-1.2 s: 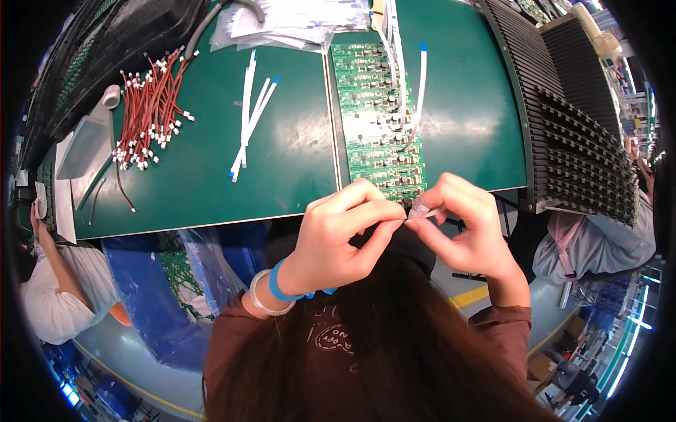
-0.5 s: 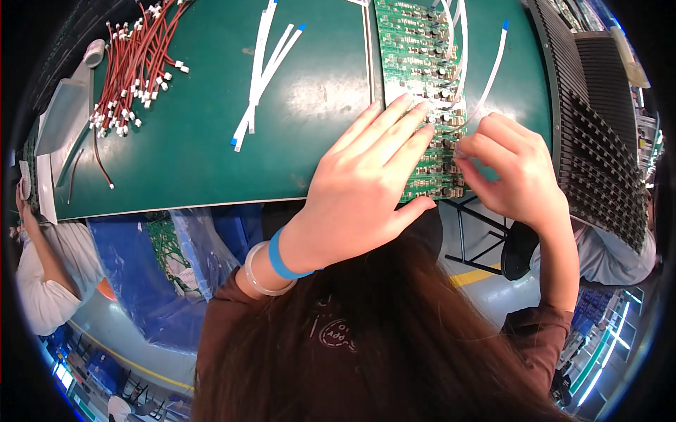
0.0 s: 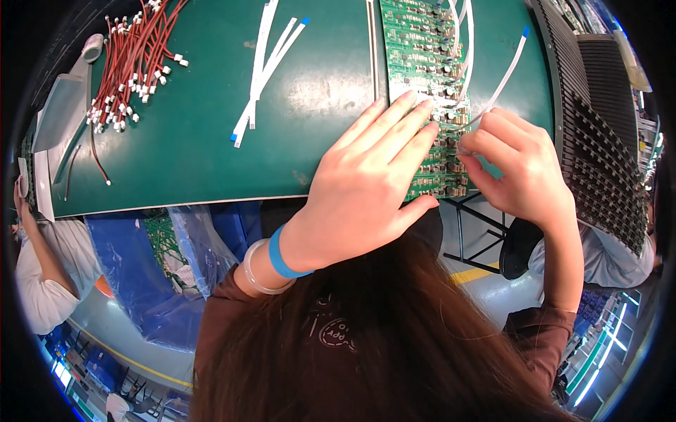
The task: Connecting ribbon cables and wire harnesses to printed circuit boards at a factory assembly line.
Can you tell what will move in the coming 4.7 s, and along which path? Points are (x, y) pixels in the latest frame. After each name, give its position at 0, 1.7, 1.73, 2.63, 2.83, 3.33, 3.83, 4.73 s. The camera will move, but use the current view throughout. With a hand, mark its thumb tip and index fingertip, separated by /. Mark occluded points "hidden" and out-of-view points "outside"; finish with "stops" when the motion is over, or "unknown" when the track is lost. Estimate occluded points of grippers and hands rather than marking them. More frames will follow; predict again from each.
white ribbon cable with blue tips: (465, 153) (490, 94) stops
white ribbon cable with blue tips: (266, 76) (266, 76) (266, 76) (262, 64) (251, 62) (370, 124) (431, 228) (461, 203)
left hand: (426, 198)/(437, 128) (424, 196)/(436, 128) (423, 195)/(435, 128) (235, 117)/(225, 126) (229, 115)/(221, 119) (332, 190)/(338, 181) (417, 237)/(418, 232) (433, 210)/(438, 208)
right hand: (472, 159)/(480, 152) (475, 160)/(483, 132) (483, 153)/(495, 112) (498, 135)/(511, 116) (498, 135)/(509, 119) (489, 188)/(495, 167) (446, 228)/(451, 227) (457, 212)/(467, 204)

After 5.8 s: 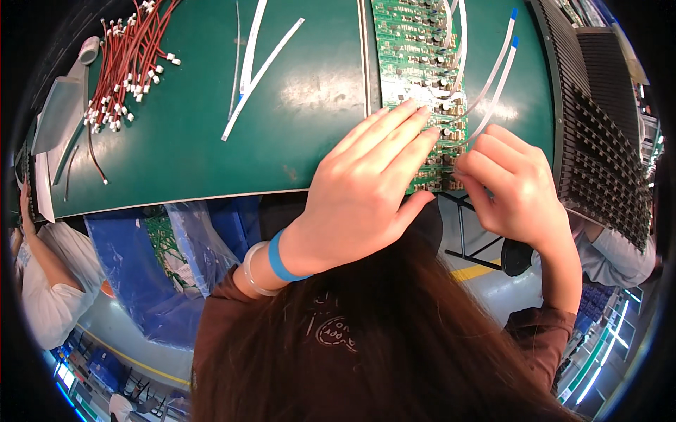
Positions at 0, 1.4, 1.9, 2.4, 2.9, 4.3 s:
white ribbon cable with blue tips: (461, 174) (440, 158) (453, 170) (461, 172) hidden (526, 136)
left hand: (420, 192)/(436, 134) (421, 193)/(437, 135) (419, 191)/(433, 135) (418, 189)/(432, 132) (418, 188)/(426, 131) (133, 59)/(128, 78)
right hand: (471, 178)/(475, 174) (461, 180)/(464, 172) (454, 176)/(467, 170) (457, 177)/(466, 161) (500, 122)/(499, 133) (493, 121)/(493, 134)

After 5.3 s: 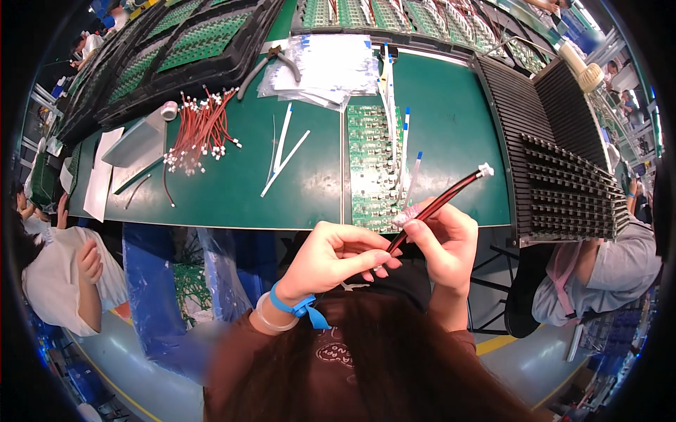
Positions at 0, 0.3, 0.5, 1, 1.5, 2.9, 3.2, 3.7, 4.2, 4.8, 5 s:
red-black wire with white plugs: (444, 197) (443, 201) (436, 187) (465, 223) (455, 210) (441, 92) (436, 106) (439, 106) (442, 88) (402, 103) (363, 114)
red-black wire with white plugs: (440, 197) (423, 189) (418, 180) (432, 203) hidden (375, 144) (379, 143) (380, 137) (306, 143) (310, 144) (313, 143)
red-black wire with white plugs: (438, 199) (410, 190) (413, 187) (429, 193) hidden (382, 134) (383, 132) (385, 132) (327, 136) stops
left hand: (381, 253)/(390, 246) (379, 250)/(384, 239) (374, 240)/(381, 233) (380, 248)/(385, 239) (368, 241)/(373, 233) (363, 199)/(366, 193) (363, 200)/(366, 192) (362, 200)/(366, 191) (341, 194)/(347, 190) (343, 188)/(350, 186) (344, 187)/(350, 186)
right hand: (405, 222)/(406, 217) (387, 240)/(397, 234) (396, 236)/(406, 231) (412, 238)/(422, 228) (444, 223)/(451, 222) (418, 118)/(412, 114) (419, 119)/(409, 112) (419, 119)/(409, 112) (405, 111)/(407, 115) (393, 118)/(400, 123) (394, 126)/(395, 123)

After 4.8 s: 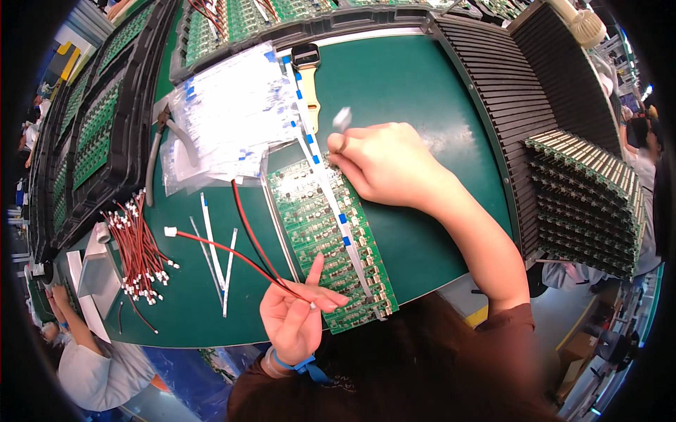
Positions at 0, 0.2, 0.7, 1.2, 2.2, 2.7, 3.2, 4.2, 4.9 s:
red-black wire with white plugs: (342, 135) (294, 170) (316, 144) (290, 149) stops
red-black wire with white plugs: (241, 256) (243, 254) (223, 233) (332, 146) (477, 151) (377, 122) (363, 152) (303, 180) (303, 180)
red-black wire with white plugs: (254, 238) (253, 236) (239, 217) (316, 139) (298, 177) (288, 197) (301, 201) (299, 241) (429, 318)
left hand: (299, 299)/(307, 290) (300, 297)/(307, 289) (290, 280)/(298, 272) (315, 257)/(316, 245) (284, 257)/(289, 249) (291, 271)/(299, 276) (295, 277)/(302, 280) (299, 312)/(299, 307) (311, 352)/(324, 349)
right hand: (337, 161)/(348, 159) (341, 167)/(341, 160) (337, 152)/(350, 145) (314, 252)/(330, 237) (344, 187)/(356, 183) (346, 171)/(358, 169) (349, 174)/(357, 171) (310, 309)/(320, 297) (334, 356)/(338, 345)

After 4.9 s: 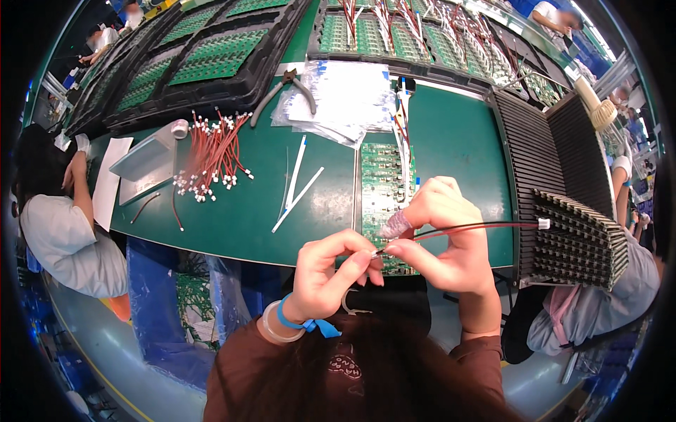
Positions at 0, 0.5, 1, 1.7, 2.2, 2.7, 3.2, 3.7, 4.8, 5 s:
red-black wire with white plugs: (463, 227) (514, 199) (457, 150) (443, 169) (452, 163) (406, 188) hidden hidden (392, 147) (392, 147)
bunch of red-black wires: hidden hidden hidden hidden hidden hidden hidden (213, 141) (413, 234) (414, 233)
red-black wire with white plugs: hidden hidden hidden hidden hidden hidden hidden (213, 141) (424, 230) (423, 229)
left hand: (364, 253)/(373, 258) (384, 238)/(390, 236) (393, 246)/(395, 228) (397, 248)/(396, 229) unknown
right hand: (390, 249)/(400, 232) (440, 181)/(450, 186) (420, 172)/(427, 179) (423, 180)/(429, 180) (430, 179)/(433, 181) (429, 180)/(427, 180) (454, 182)/(461, 186) (454, 182)/(459, 187) (386, 255)/(395, 255) (387, 256)/(396, 254)

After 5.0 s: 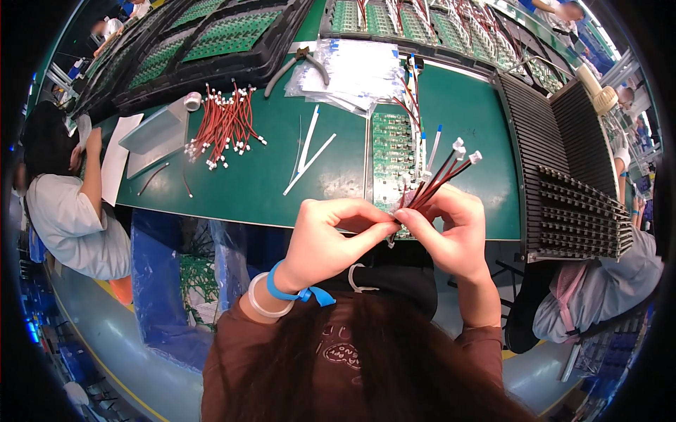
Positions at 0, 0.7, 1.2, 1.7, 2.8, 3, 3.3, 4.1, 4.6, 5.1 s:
bunch of red-black wires: (428, 191) (447, 179) (440, 180) (419, 190) (392, 169) (395, 164) (363, 145) (377, 155) (383, 154) (384, 149)
red-black wire with white plugs: (436, 187) (462, 174) (444, 178) (434, 181) (449, 156) (464, 175) (537, 186) (472, 144) (459, 149) (457, 137)
left hand: (389, 229)/(391, 218) (364, 223)/(373, 219) (347, 207)/(353, 201) (378, 224)/(388, 217) (373, 222)/(383, 215) (376, 223)/(383, 212) (369, 200)/(382, 193) (380, 211)/(394, 193) (379, 202)/(391, 210) (379, 201)/(390, 210)
right hand: (401, 213)/(410, 212) (435, 188)/(433, 187) (414, 195)/(413, 188) (400, 205)/(399, 193) (401, 213)/(412, 205) (395, 221)/(404, 210) (471, 180)/(475, 182) (433, 170)/(440, 173) (438, 171)/(440, 169) (439, 171)/(443, 171)

